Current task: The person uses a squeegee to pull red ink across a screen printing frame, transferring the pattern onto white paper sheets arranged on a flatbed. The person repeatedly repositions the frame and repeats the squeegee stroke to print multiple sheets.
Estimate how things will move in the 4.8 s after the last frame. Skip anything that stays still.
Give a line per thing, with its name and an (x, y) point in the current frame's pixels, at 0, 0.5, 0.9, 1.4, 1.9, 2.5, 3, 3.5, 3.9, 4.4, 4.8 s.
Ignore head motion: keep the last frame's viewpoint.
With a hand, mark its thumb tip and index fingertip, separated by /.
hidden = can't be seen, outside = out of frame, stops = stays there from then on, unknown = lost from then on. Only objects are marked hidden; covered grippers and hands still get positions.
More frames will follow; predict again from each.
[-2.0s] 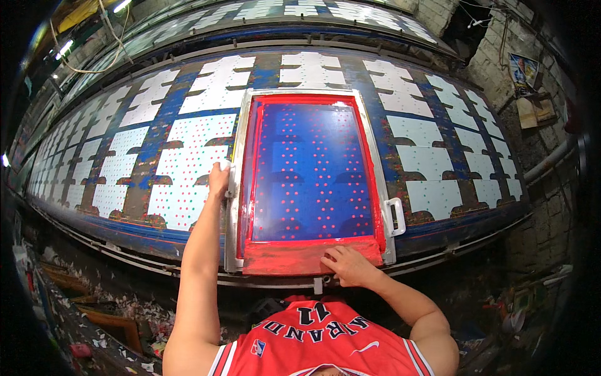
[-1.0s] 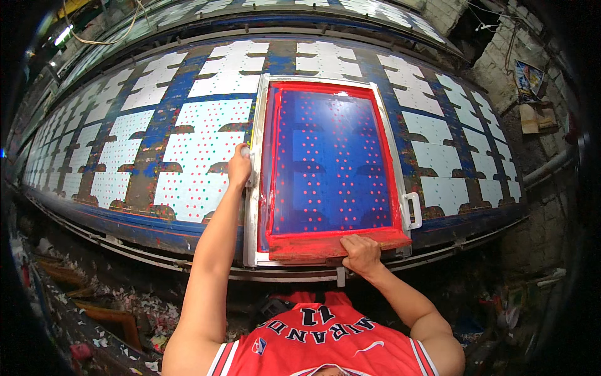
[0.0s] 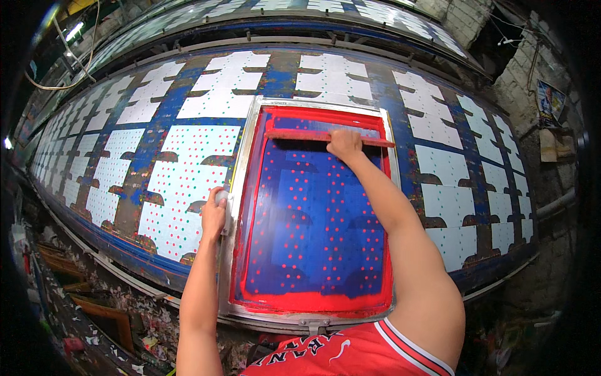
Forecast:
metal screen printing frame with blue mesh: (315, 205) (317, 205) (317, 204) (320, 207) (321, 209) (319, 210) (325, 212) (366, 212) (366, 215) (378, 217) (424, 203)
red ink-stained wooden squeegee: (329, 138) (330, 114) (332, 129) (328, 215) (315, 308) (310, 313) (314, 307) (378, 312) (380, 315) (380, 319) (426, 293)
left hand: (224, 199)/(222, 188) (223, 201)/(220, 189) (223, 201)/(220, 189) (224, 196)/(222, 184) (226, 192)/(225, 180) (226, 192)/(222, 178) (216, 179)/(213, 165) (245, 208)/(235, 193) (242, 217)/(230, 201) (245, 206)/(236, 193) (323, 191)/(314, 185)
right hand: (333, 145)/(334, 139) (335, 116)/(336, 112) (335, 130)/(338, 127) (333, 220)/(332, 213) (318, 315)/(318, 304) (376, 294)/(382, 274) (414, 254)/(410, 252) (458, 230)/(454, 231) (455, 231)/(452, 229) (459, 242)/(457, 240) (481, 229)/(479, 228)

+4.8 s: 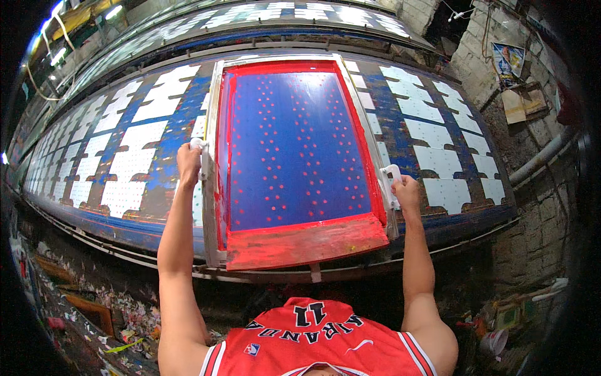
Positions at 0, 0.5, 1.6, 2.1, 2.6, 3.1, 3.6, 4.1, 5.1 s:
metal screen printing frame with blue mesh: (293, 150) (333, 160) (339, 170) (334, 170) (337, 170) (337, 171) (338, 168) (335, 168) (331, 166)
red ink-stained wooden squeegee: (308, 243) (341, 248) (341, 252) (344, 250) (348, 237) (348, 240) (348, 229) (341, 150) (332, 100)
left hand: (199, 148)/(198, 147) (242, 161)/(235, 161) (255, 164)/(248, 164) (258, 165)/(250, 162) (261, 162)/(252, 156) (261, 163)/(256, 153) (260, 164)/(255, 154) (258, 168)/(252, 159) (258, 172)/(253, 163)
right hand: (394, 179)/(395, 180) (409, 199)/(410, 197) (417, 210)/(417, 207) (375, 268)/(366, 253) (369, 243)/(366, 233) (363, 246)/(356, 237) (360, 233)/(360, 225) (351, 154)/(350, 149) (341, 100)/(341, 99)

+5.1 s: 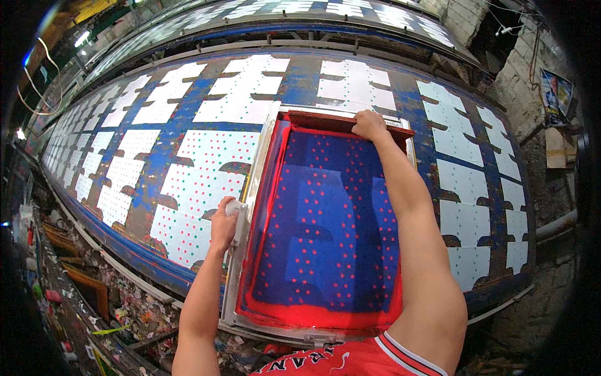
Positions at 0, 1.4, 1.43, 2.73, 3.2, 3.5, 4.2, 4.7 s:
metal screen printing frame with blue mesh: (329, 214) (335, 229) (335, 229) (339, 228) (339, 223) (338, 223) (355, 223) (449, 226)
red ink-stained wooden squeegee: (347, 124) (317, 321) (316, 321) (314, 319) (314, 319) (315, 317) (322, 319) (427, 311)
left hand: (237, 212)/(233, 200) (237, 207)/(236, 192) (237, 207)/(236, 192) (235, 206)/(231, 190) (235, 205)/(232, 189) (234, 203)/(231, 188) (228, 190)/(227, 170) (356, 212)/(350, 192)
right hand: (358, 126)/(359, 124) (322, 339)/(322, 329) (322, 339)/(322, 328) (415, 278)/(427, 267) (419, 279)/(420, 271) (419, 278)/(422, 270) (432, 272)/(431, 267) (494, 260)/(494, 254)

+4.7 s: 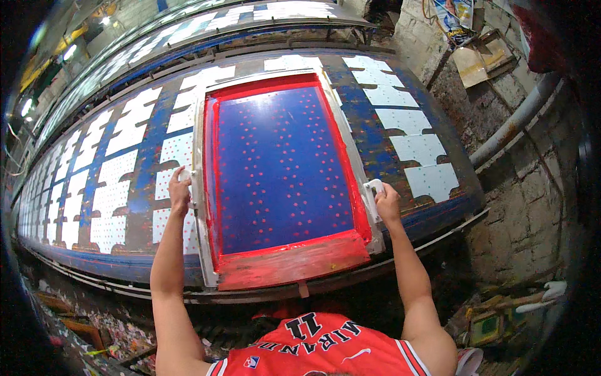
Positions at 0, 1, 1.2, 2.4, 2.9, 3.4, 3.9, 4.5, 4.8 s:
metal screen printing frame with blue mesh: (280, 169) (311, 172) (313, 176) (310, 179) (311, 177) (307, 182) stops
red ink-stained wooden squeegee: (295, 262) (320, 260) (320, 260) (330, 249) (328, 218) (306, 132) (300, 105) (297, 96) (302, 107)
left hand: (190, 181)/(185, 168) (220, 182)/(213, 172) (225, 183)/(219, 174) (228, 179)/(222, 170) (227, 183)/(220, 173) (225, 188)/(219, 178) stops
right hand: (379, 192)/(378, 186) (399, 198)/(396, 195) (398, 198)/(399, 194) (343, 256)/(341, 248) (341, 224)/(338, 216) (315, 135)/(315, 132) (309, 107)/(307, 105) (303, 99)/(303, 96) (307, 112)/(308, 108)

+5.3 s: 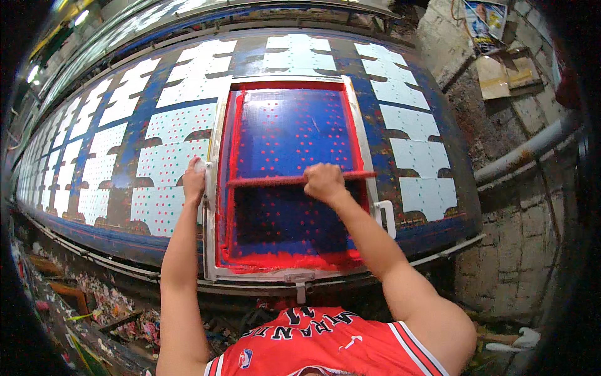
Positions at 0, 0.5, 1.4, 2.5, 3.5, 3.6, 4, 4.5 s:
metal screen printing frame with blue mesh: (291, 171) (295, 170) (300, 169) (419, 165) (408, 168) stops
red ink-stained wooden squeegee: (301, 180) (302, 263) (298, 266) (423, 244) (433, 242) (434, 239) (434, 231) (434, 227)
left hand: (202, 169)/(198, 158) (204, 165)/(200, 153) (196, 160)/(193, 146) (337, 163)/(330, 151) (343, 163)/(336, 153) stops
right hand: (312, 182)/(310, 179) (312, 271)/(308, 258) (383, 203)/(379, 211) (465, 195)/(463, 193) (445, 250)/(441, 240) (445, 246)/(443, 237) (441, 235)/(437, 228) (437, 235)/(439, 227)

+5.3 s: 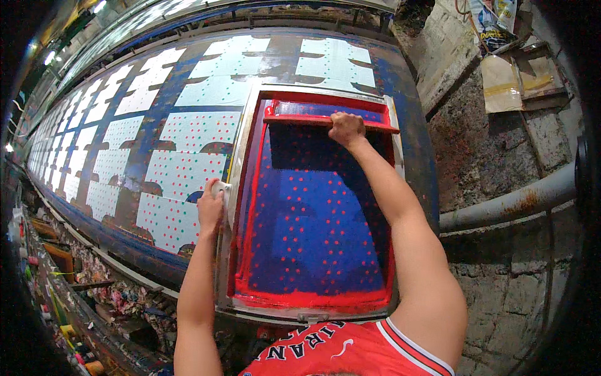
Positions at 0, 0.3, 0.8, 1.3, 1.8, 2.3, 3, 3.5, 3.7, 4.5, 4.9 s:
metal screen printing frame with blue mesh: (317, 200) (318, 198) (318, 200) (319, 199) (325, 203) (328, 204) (326, 206) (367, 219) (385, 223) (423, 212) (449, 206)
red ink-stained wooden squeegee: (331, 123) (332, 104) (333, 111) (329, 217) (317, 307) (317, 308) (313, 297) (358, 317) (372, 322) (414, 309) (455, 288)
left hand: (221, 191)/(216, 177) (220, 192)/(215, 179) (221, 191)/(216, 178) (223, 185)/(219, 172) (224, 181)/(220, 168) (224, 181)/(220, 168) (217, 179)/(213, 162) (223, 198)/(217, 178) (241, 206)/(235, 188) (299, 205)/(289, 183) (349, 235)/(334, 219)
right hand: (336, 129)/(336, 123) (339, 108)/(340, 105) (338, 112)/(339, 109) (335, 221)/(335, 217) (320, 314)/(322, 305) (322, 321)/(321, 307) (403, 259)/(409, 252) (447, 260)/(450, 250) (457, 265)/(460, 256) (479, 247)/(479, 241) (494, 223)/(495, 216)

